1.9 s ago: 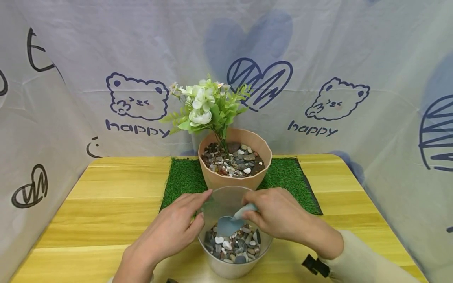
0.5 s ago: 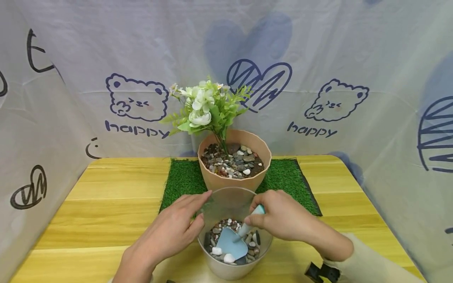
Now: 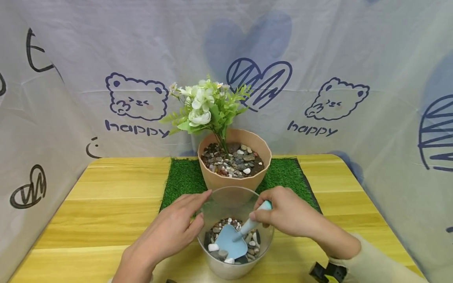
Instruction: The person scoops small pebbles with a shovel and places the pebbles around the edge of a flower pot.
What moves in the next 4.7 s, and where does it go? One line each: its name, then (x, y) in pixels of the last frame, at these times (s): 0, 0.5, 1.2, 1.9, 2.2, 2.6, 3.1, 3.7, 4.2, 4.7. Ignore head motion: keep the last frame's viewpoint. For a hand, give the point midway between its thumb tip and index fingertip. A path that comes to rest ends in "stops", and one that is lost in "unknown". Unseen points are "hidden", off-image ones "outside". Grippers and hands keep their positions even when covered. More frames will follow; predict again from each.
small light blue shovel: (239, 235) (237, 239) (237, 240) (236, 234) (237, 231) (239, 231) (250, 219) (283, 151) (288, 146) (288, 143)
right hand: (249, 213) (247, 218) (249, 219) (255, 209) (259, 206) (262, 205) (276, 196) (308, 143) (307, 137) (305, 136)

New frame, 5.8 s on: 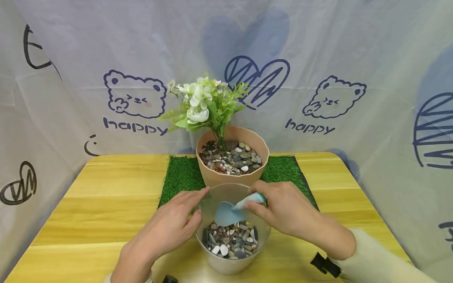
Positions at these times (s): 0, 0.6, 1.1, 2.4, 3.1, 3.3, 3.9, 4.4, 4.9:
small light blue shovel: (235, 210) (224, 217) (229, 212) (234, 210) (238, 219) (240, 220) (239, 219) (244, 223) (245, 227)
right hand: (245, 199) (232, 207) (237, 204) (245, 204) (245, 211) (246, 210) (245, 211) (247, 209) (246, 205)

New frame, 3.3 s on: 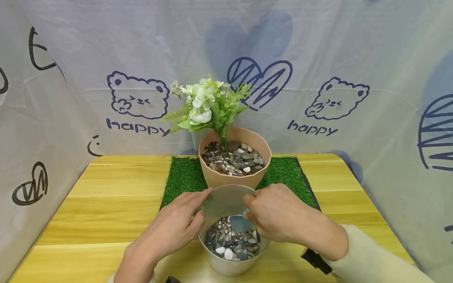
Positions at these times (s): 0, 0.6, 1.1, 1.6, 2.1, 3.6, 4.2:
small light blue shovel: (242, 221) (241, 220) (246, 224) (247, 229) (245, 231) (243, 232) (241, 230)
right hand: (248, 211) (247, 212) (250, 210) (249, 207) (246, 210) (254, 205) (256, 201)

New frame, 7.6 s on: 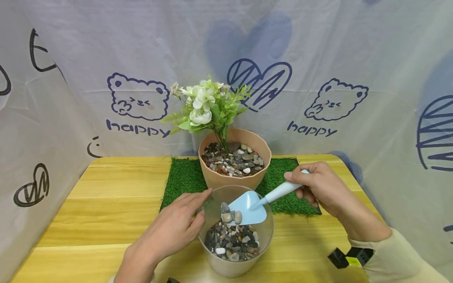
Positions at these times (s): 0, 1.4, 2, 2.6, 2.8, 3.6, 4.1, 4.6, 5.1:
small light blue shovel: (259, 204) (278, 145) (278, 145) (278, 144) (278, 143) (278, 139) (275, 138) (270, 147) (242, 208)
right hand: (283, 180) (298, 135) (297, 135) (296, 134) (296, 133) (294, 130) (291, 132) (293, 138) (256, 191)

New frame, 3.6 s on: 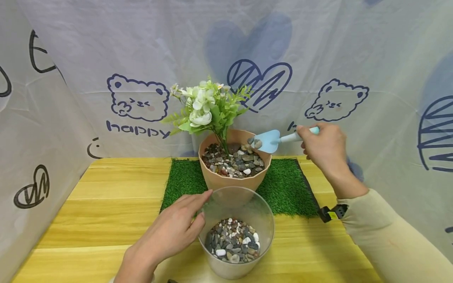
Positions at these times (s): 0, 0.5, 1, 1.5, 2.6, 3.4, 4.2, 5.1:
small light blue shovel: (278, 140) (276, 139) (271, 148) (242, 209) (231, 216) (227, 223) (233, 222) (236, 232)
right hand: (295, 131) (292, 132) (293, 138) (256, 192) (240, 208) (234, 214) (241, 209) (242, 213)

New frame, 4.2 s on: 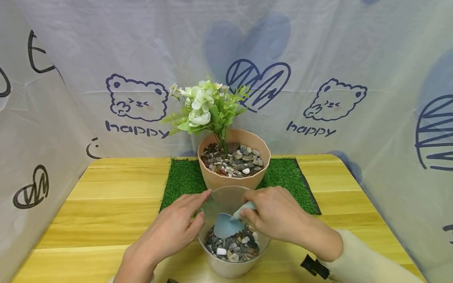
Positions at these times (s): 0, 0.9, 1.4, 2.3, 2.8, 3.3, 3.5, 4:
small light blue shovel: (232, 221) (235, 232) (233, 233) (235, 235) (236, 227) (237, 226) (238, 228) (248, 219)
right hand: (240, 209) (241, 212) (241, 213) (248, 207) (256, 199) (259, 199) (261, 199) (270, 192)

